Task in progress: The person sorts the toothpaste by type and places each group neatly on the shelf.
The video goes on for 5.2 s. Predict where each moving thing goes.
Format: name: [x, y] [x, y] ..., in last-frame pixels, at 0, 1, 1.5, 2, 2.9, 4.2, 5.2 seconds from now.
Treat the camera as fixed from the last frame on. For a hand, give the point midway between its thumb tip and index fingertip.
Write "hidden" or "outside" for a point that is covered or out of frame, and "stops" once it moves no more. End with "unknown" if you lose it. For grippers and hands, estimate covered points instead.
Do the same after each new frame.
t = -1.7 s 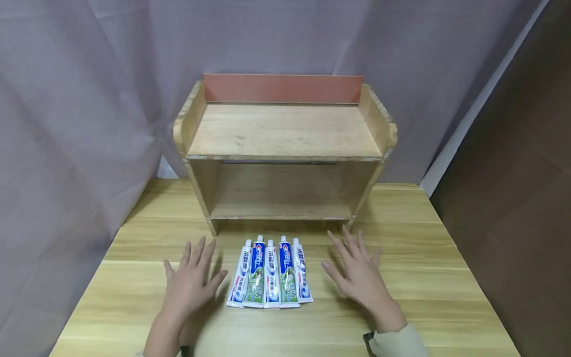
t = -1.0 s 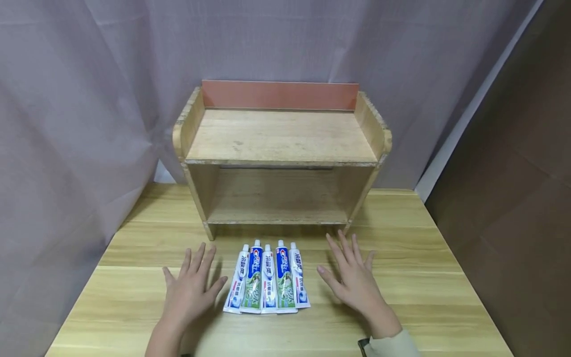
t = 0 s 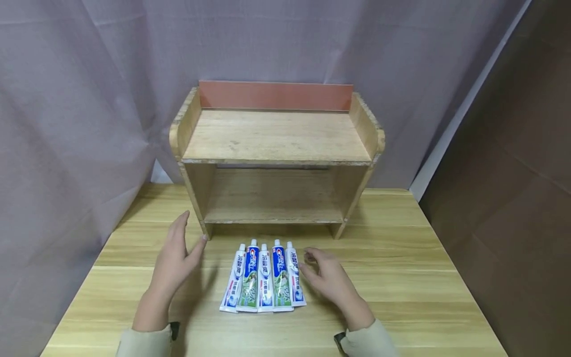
white toothpaste tube: [295, 275] [295, 275] [294, 273] [295, 274] [296, 269] [291, 251] [287, 237]
left hand: [208, 223] [207, 190] stops
right hand: [311, 257] [301, 272] [301, 272] [303, 272] [304, 266] [300, 247] [296, 233]

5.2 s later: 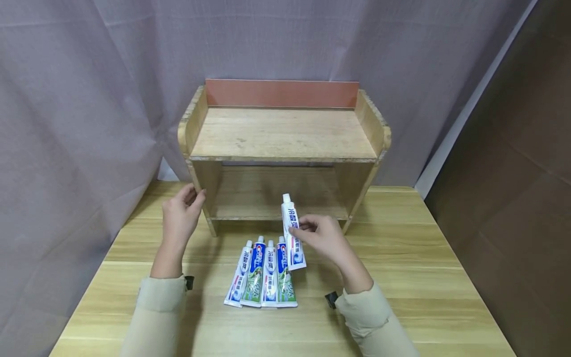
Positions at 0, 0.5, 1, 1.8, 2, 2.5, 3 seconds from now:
white toothpaste tube: [293, 233] [295, 224] [301, 214] [306, 206] [308, 202] [312, 191] [315, 172]
right hand: [301, 229] [304, 220] [309, 212] [315, 202] [317, 200] [320, 188] [324, 168]

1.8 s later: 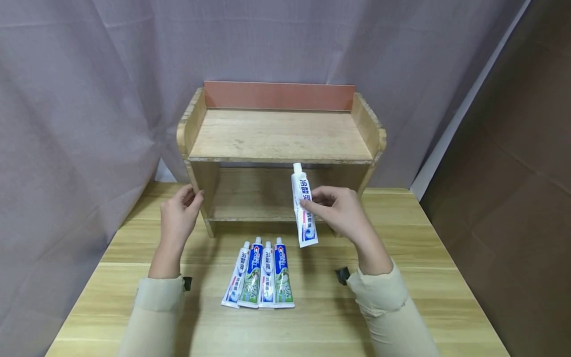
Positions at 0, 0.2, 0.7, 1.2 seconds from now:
white toothpaste tube: [303, 206] [305, 203] [309, 192] [312, 173]
right hand: [312, 202] [314, 201] [317, 188] [321, 169]

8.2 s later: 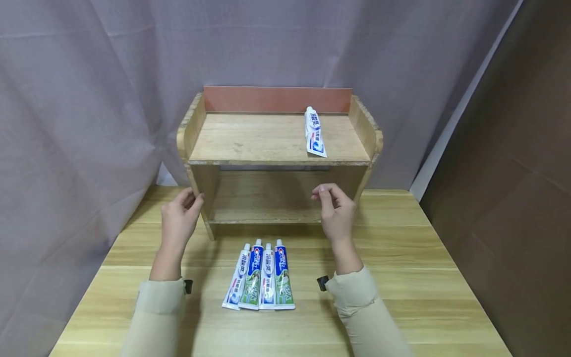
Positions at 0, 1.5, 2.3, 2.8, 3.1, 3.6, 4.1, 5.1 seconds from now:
right hand: [328, 190] [307, 232] [298, 246] [292, 256] [291, 262] [290, 264] [294, 269] [295, 268]

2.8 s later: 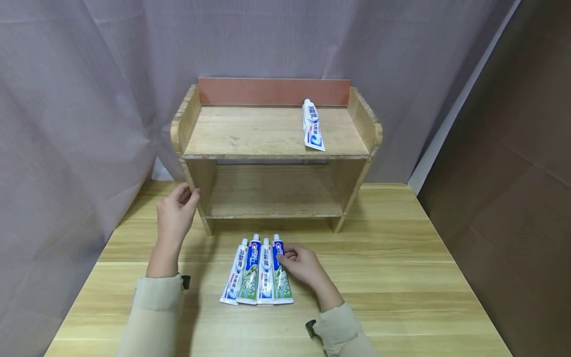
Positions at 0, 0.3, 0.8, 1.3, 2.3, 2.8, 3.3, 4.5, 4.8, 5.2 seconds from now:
right hand: [290, 251] [289, 256] [288, 259] [292, 264] [293, 263] [293, 261] [294, 260] stops

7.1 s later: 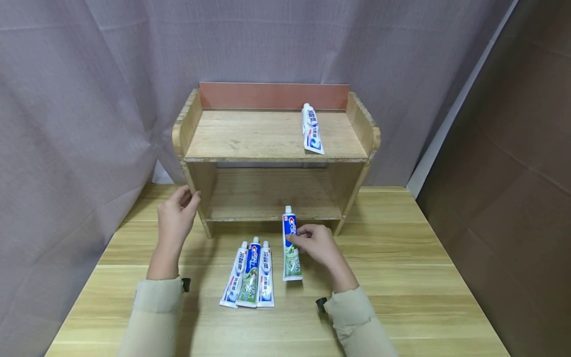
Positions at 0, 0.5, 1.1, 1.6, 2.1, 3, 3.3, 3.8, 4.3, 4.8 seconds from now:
blue and green toothpaste tube: [291, 244] [291, 237] [292, 234] [293, 230] [294, 227] [297, 217] [297, 214] [298, 204] [300, 199] [300, 195]
right hand: [299, 238] [300, 231] [301, 228] [302, 226] [303, 222] [305, 211] [306, 209] [308, 198] [310, 195] [312, 192]

